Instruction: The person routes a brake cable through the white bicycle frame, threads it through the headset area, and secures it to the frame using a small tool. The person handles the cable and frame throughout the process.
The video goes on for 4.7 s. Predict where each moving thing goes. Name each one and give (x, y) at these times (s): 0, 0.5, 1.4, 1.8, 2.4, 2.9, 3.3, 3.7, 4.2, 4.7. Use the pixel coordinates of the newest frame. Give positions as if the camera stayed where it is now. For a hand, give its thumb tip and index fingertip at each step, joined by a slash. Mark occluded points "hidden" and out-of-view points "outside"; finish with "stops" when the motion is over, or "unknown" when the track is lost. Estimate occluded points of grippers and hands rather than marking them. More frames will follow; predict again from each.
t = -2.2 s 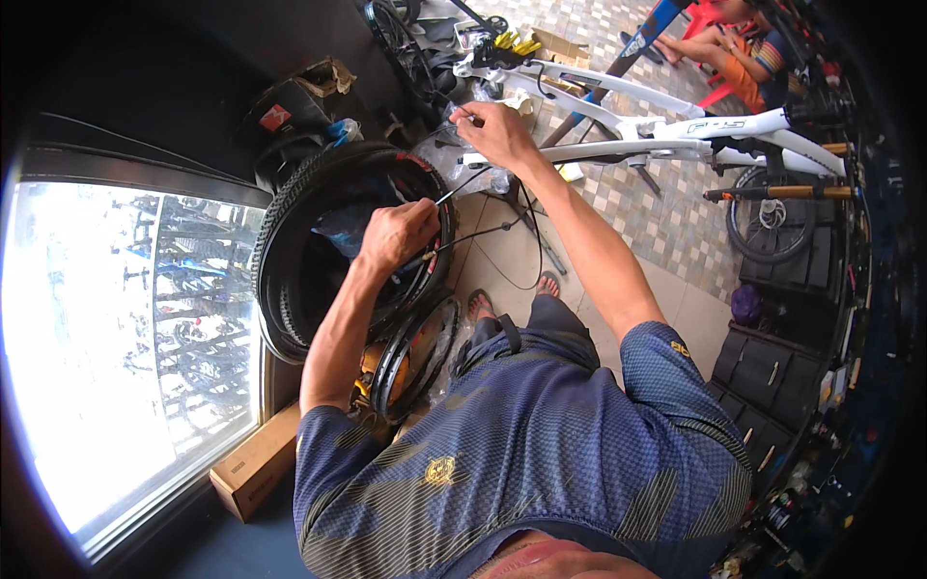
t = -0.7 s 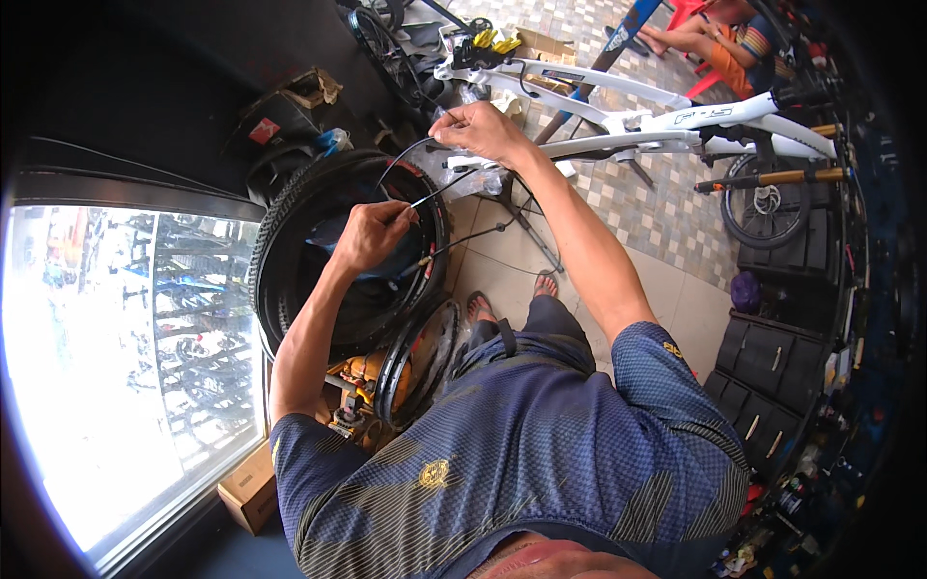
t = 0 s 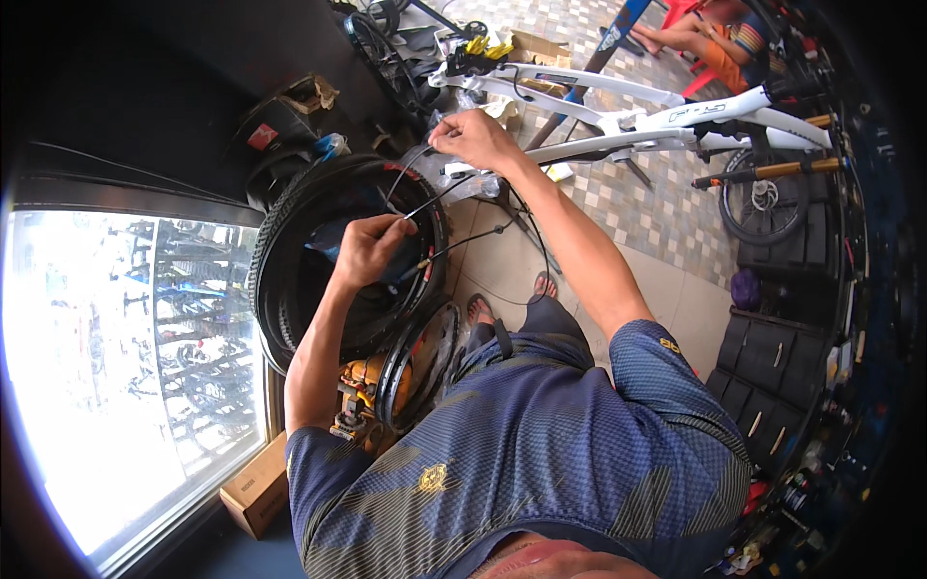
long black brake cable: (406, 216) (416, 207) (340, 223) (331, 208) (438, 217) (322, 321) (339, 308) (356, 335) (228, 261) (409, 173)
thin metal pick tool: (446, 132) (446, 129) (446, 125) (451, 140) (517, 136) (567, 136) (553, 129) (551, 118) stops
left hand: (405, 221)/(412, 225) (406, 210)/(416, 226) (396, 235)/(403, 209) (407, 208)/(407, 197) (442, 219)/(443, 217) (429, 190)/(422, 190) (453, 177)/(444, 184) (444, 153)/(456, 163) (445, 152)/(457, 159) (402, 180)/(409, 191)
right hand: (435, 142)/(436, 142) (437, 155)/(440, 157) (420, 138)/(441, 135) (429, 155)/(440, 156) (415, 194)/(448, 184) (550, 156)/(565, 136) (548, 150)/(557, 130) (543, 136)/(554, 118) stops

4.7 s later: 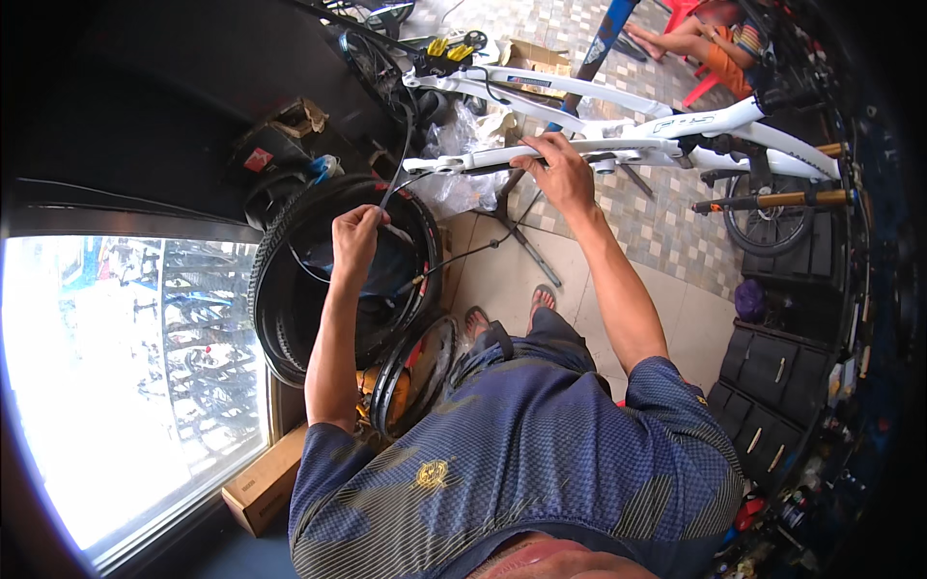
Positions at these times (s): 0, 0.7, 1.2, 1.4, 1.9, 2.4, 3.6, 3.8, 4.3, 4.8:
long black brake cable: (385, 203) (385, 204) (388, 192) (401, 181) (365, 212) (375, 206) (404, 199) (410, 197) (407, 225) (410, 239)
left hand: (379, 210)/(386, 220) (381, 205)/(389, 217) (387, 193)/(394, 206) (407, 182)/(406, 203) (364, 218)/(344, 228) (371, 219)/(355, 228) (405, 200)/(400, 226) (407, 200)/(405, 225) (418, 229)/(421, 252) (426, 239)/(429, 261)

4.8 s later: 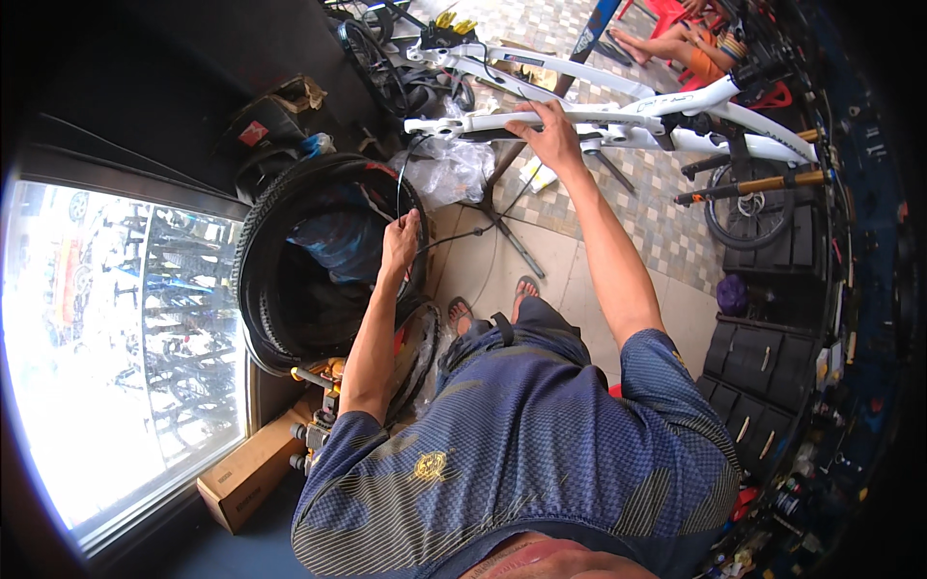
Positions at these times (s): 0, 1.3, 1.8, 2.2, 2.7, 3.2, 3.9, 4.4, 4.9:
long black brake cable: (398, 210) (407, 194) hidden hidden hidden (342, 196) (465, 297) (606, 311) (710, 285)
left hand: (415, 210)/(416, 234) (420, 192)/(411, 197) (415, 195)/(412, 203) (415, 182)/(417, 190) (421, 175)/(424, 178) (304, 218)/(285, 244) (340, 426)/(363, 424) (607, 343)/(602, 316) (453, 180)/(478, 217)
right hand: (504, 125)/(518, 109) (526, 136)/(537, 135) (536, 151)/(548, 152) (534, 151)/(547, 153) (510, 155)/(535, 139) (504, 135)/(522, 122) (470, 246)/(454, 224) (620, 311)/(615, 281) (723, 294)/(719, 280)

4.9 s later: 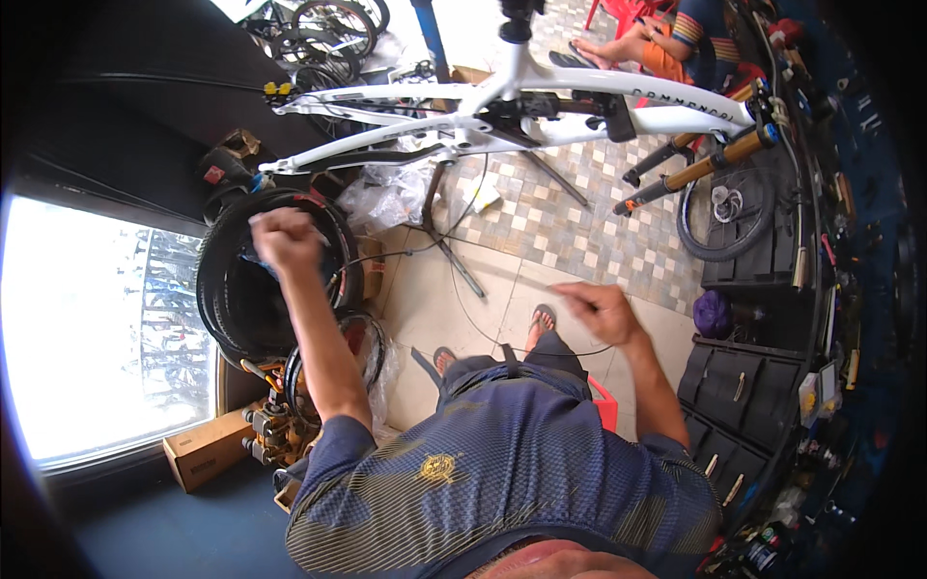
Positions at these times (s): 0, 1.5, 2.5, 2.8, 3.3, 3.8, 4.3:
long black brake cable: (543, 289) (820, 219) outside outside (599, 6) (512, 28) (472, 45)
left hand: (264, 211)/(276, 235) (666, 309)/(648, 305) (696, 185)/(694, 197) (698, 122)/(678, 120) (662, 78)/(647, 88) (636, 83)/(629, 100) (504, 69)/(496, 86)
right hand: (569, 300)/(556, 282) (826, 211)/(820, 201) outside outside (589, 4)/(583, 10) (517, 23)/(509, 29) (475, 37)/(469, 42)

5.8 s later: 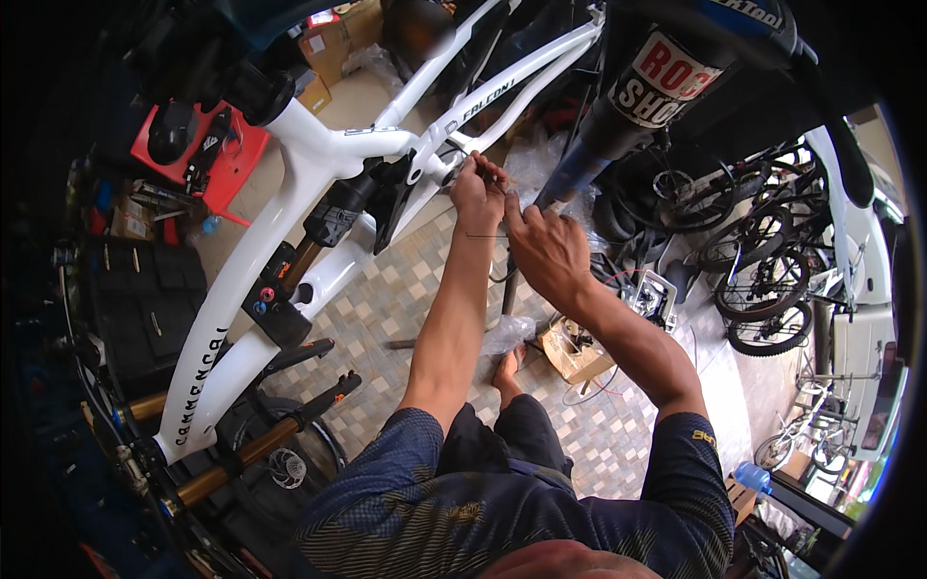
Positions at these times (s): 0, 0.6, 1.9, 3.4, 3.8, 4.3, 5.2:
long black brake cable: (500, 191) (486, 194) (483, 194) (482, 189) (491, 227) (487, 228) (475, 206)
thin metal pick tool: (490, 236) (464, 230) hidden hidden hidden hidden hidden
left hand: (466, 155)/(473, 152) (464, 164)/(479, 165) (445, 205)/(449, 195) (465, 166)/(488, 164) (455, 163)/(480, 163) (460, 172)/(474, 175) (484, 106)/(457, 111)
right hand: (526, 232)/(517, 194) (493, 218)/(489, 187) (492, 214)/(489, 188) (490, 202)/(494, 197) (502, 259)/(497, 221) (483, 237)/(486, 211) (470, 190)/(472, 190)

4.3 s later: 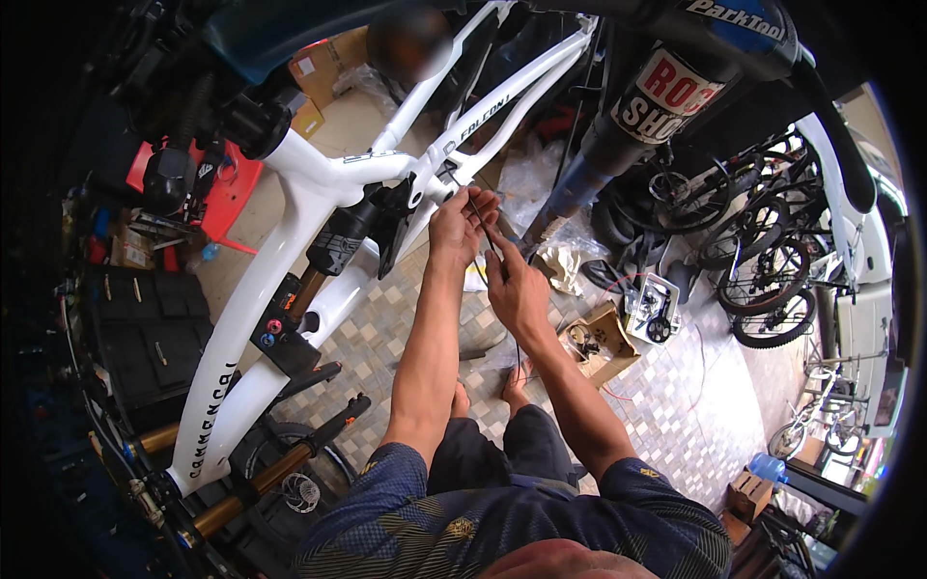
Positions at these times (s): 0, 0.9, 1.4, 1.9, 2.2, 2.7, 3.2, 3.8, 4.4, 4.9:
long black brake cable: (492, 246) (479, 224) (480, 241) (490, 224) (480, 199) (461, 220) (474, 193) (465, 202) (485, 297) (491, 349)
thin metal pick tool: hidden hidden hidden hidden hidden (443, 267) hidden hidden (594, 256) hidden
left hand: (462, 190)/(476, 193) (484, 123)/(457, 129) (485, 127)/(460, 132) (483, 124)/(457, 128) (485, 124)/(459, 127) (480, 124)/(455, 131) (488, 124)/(464, 129) (490, 125)/(467, 130) (504, 328)/(511, 308) (442, 363)/(453, 357)
right hand: (489, 256)/(491, 229) (473, 209)/(475, 208) (476, 246)/(484, 233) (488, 234)/(497, 233) (487, 217)/(489, 213) (471, 251)/(473, 237) (472, 230)/(475, 215) (467, 215)/(470, 206) (563, 259)/(509, 251) (453, 391)/(448, 356)

